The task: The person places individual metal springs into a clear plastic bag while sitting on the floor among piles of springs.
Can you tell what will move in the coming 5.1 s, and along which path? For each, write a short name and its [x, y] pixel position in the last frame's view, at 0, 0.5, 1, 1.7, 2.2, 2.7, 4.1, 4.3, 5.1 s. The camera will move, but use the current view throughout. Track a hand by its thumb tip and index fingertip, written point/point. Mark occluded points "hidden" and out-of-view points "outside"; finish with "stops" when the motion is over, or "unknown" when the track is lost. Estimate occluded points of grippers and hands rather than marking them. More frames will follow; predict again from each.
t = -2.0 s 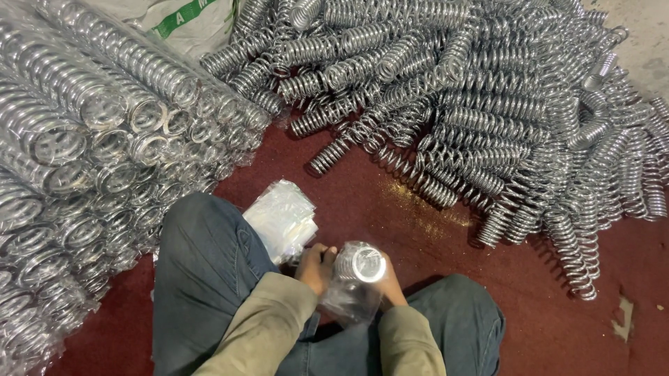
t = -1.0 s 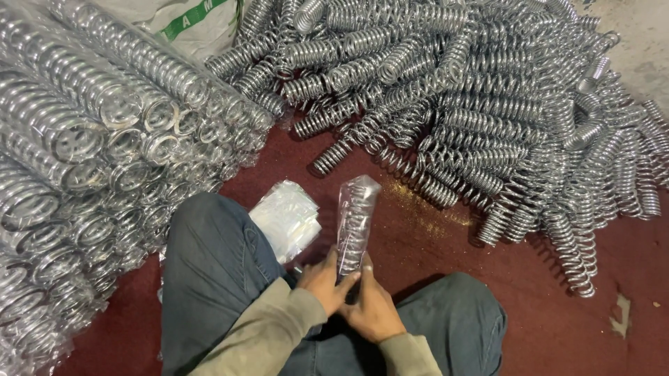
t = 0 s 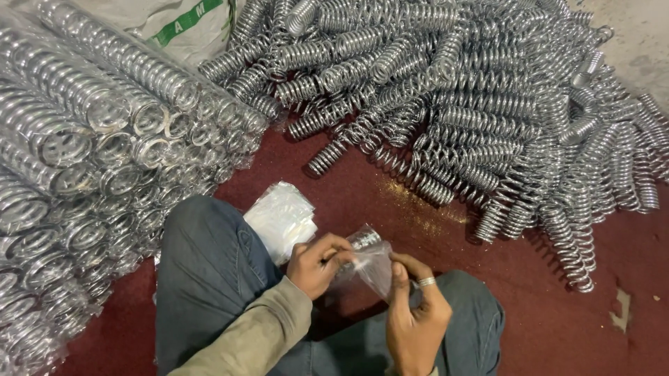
chrome coil spring: [361, 256] [331, 265] [339, 259] [333, 272] [329, 282] [339, 253] hidden hidden hidden
clear plastic bag: [366, 256] [334, 263] [339, 263] [333, 274] [329, 282] [338, 255] hidden hidden hidden
chrome coil spring: [414, 175] [414, 175] [414, 175] [414, 175] [414, 175] [414, 175] [388, 198] [383, 210] [360, 251]
clear plastic bag: [350, 287] [312, 216] [299, 189] [299, 189] [299, 189] [299, 189] [307, 196] [314, 207] [309, 192]
left hand: [355, 256]/[351, 254] [288, 206]/[281, 207] [307, 237]/[314, 216] [356, 274]/[358, 278] [374, 319]/[376, 294] [354, 277]/[359, 243] [307, 245]/[308, 216] [313, 238]/[316, 218] [311, 199]/[307, 203]
right hand: [399, 267]/[394, 259] [338, 294]/[320, 271] [330, 272]/[338, 237] [337, 286]/[337, 275] [362, 303]/[344, 254] [377, 315]/[362, 280] [395, 232]/[419, 203] [391, 243]/[412, 219] [341, 269]/[347, 245]

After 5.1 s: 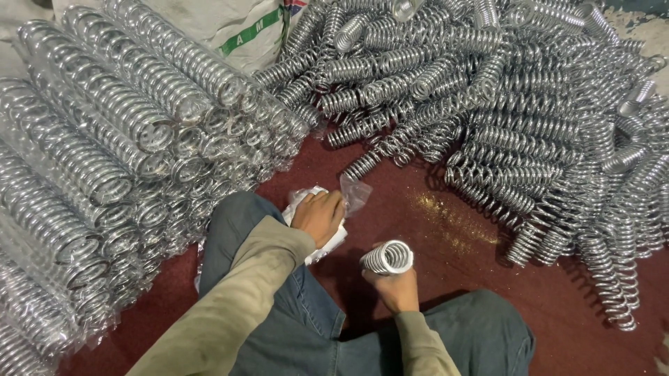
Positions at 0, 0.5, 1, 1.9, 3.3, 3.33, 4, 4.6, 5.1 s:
chrome coil spring: [387, 259] [386, 262] [386, 262] [386, 262] [393, 267] [394, 266] [384, 268] [397, 242] [383, 328]
clear plastic bag: [340, 198] [357, 285] [372, 246] [395, 343] [409, 297] [410, 297] [389, 272] [399, 238] [381, 329]
left hand: [342, 205]/[337, 209] [344, 279]/[352, 273] [332, 266]/[351, 268] [372, 327]/[382, 335] [389, 248]/[392, 252] [388, 249]/[393, 251] [356, 257]/[354, 259] [388, 287]/[372, 255] [393, 322]/[406, 312]
right hand: [366, 276]/[373, 253] [388, 267]/[384, 268] [375, 331]/[380, 290] [415, 312]/[413, 323] [421, 256]/[414, 257] [421, 255]/[414, 257] [387, 281]/[392, 280] [370, 306]/[397, 266] [385, 325]/[387, 318]

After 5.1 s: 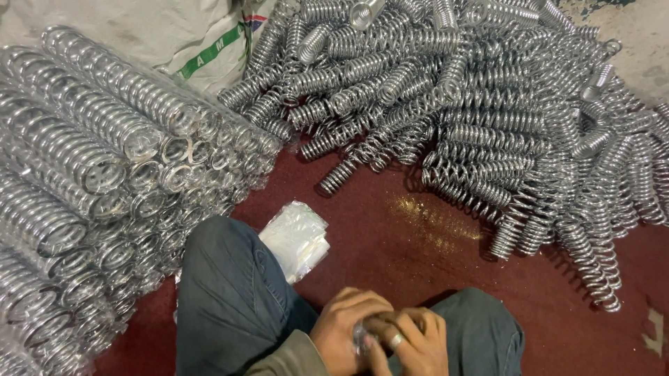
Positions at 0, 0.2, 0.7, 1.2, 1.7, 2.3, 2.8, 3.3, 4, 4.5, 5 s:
chrome coil spring: [363, 336] [351, 313] [268, 282] outside outside stops
clear plastic bag: [363, 336] [351, 313] [263, 277] outside outside stops
chrome coil spring: [349, 167] [349, 167] [349, 167] [349, 167] [350, 201] [365, 276] [344, 287] [351, 281] [351, 281] [351, 281] [356, 276]
clear plastic bag: hidden hidden hidden hidden hidden [273, 234] [293, 220] [344, 351] [349, 366] [337, 358] [358, 302]
left hand: [376, 326]/[388, 315] [393, 346]/[401, 346] [289, 349]/[236, 281] [36, 187]/outside [264, 262]/[260, 246] [263, 240]/[260, 242] [285, 218]/[272, 214] [355, 323]/[357, 325] [332, 339]/[351, 371] [334, 299]/[337, 324] [346, 252]/[350, 267]
right hand: [369, 331]/[370, 323] [375, 333]/[375, 322] [314, 320]/[315, 289] [318, 302]/[318, 281] [315, 230]/[329, 221] [346, 281]/[366, 261] [320, 283]/[360, 247] [368, 329]/[372, 339] [382, 334]/[377, 338] [368, 333]/[366, 343] [373, 265]/[368, 266]

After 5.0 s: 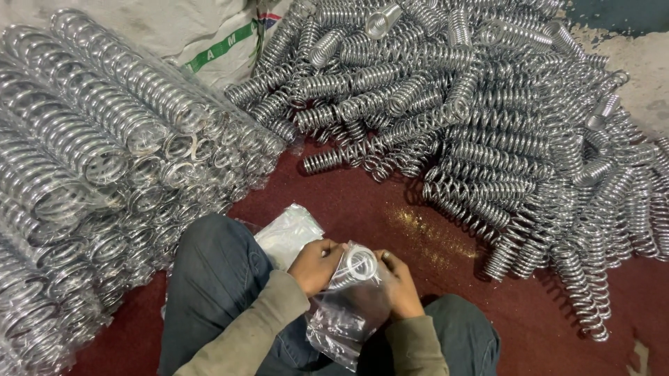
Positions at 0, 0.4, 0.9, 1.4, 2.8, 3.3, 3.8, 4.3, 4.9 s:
chrome coil spring: [352, 267] [351, 261] [354, 258] [342, 254] [28, 80] [52, 91] stops
clear plastic bag: [352, 292] [348, 265] [359, 251] [342, 249] [26, 80] [52, 91] stops
clear plastic bag: hidden [334, 329] [334, 329] [334, 329] [334, 329] [334, 329] [348, 319] [347, 300] [321, 298]
chrome coil spring: hidden hidden hidden hidden hidden [474, 208] [465, 225] [421, 238] [352, 270]
chrome coil spring: hidden hidden hidden hidden hidden [451, 205] [433, 235] [408, 254] [417, 251]
left hand: [345, 243]/[347, 258] [334, 269]/[325, 254] [323, 266]/[326, 257] [350, 286]/[330, 253] [150, 140]/[97, 86] [233, 244]/[222, 228] [313, 331]/[324, 324] [355, 308]/[348, 269] [320, 288]/[329, 287]
right hand: [370, 258]/[365, 259] [359, 268]/[353, 267] [359, 278]/[359, 283] [335, 313]/[354, 262] [347, 318]/[351, 303] [427, 214]/[460, 188] [396, 243]/[439, 228] [396, 253]/[422, 233] [369, 250]/[361, 260]

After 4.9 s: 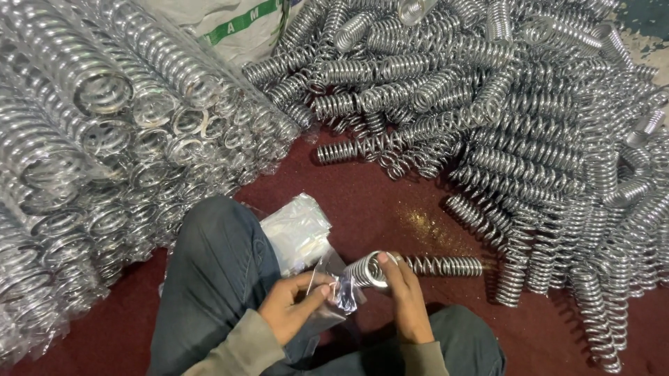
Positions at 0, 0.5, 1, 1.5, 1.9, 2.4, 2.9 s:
clear plastic bag: [329, 298] [375, 339] [355, 352] [388, 312] [365, 278] [373, 273] [367, 272]
chrome coil spring: [364, 272] [378, 274] [378, 274] [379, 278] [365, 285] [365, 277] [363, 277]
left hand: [329, 286]/[338, 286] [321, 314]/[345, 348] [353, 296]/[354, 321] [378, 254]/[377, 264] [345, 262]/[339, 271] [335, 276]/[349, 250] [353, 291]/[350, 260]
right hand: [384, 254]/[374, 263] [392, 314]/[382, 315] [377, 335]/[378, 343] [406, 269]/[399, 271] [370, 286]/[368, 284] [375, 292]/[380, 267] [403, 274]/[406, 270]

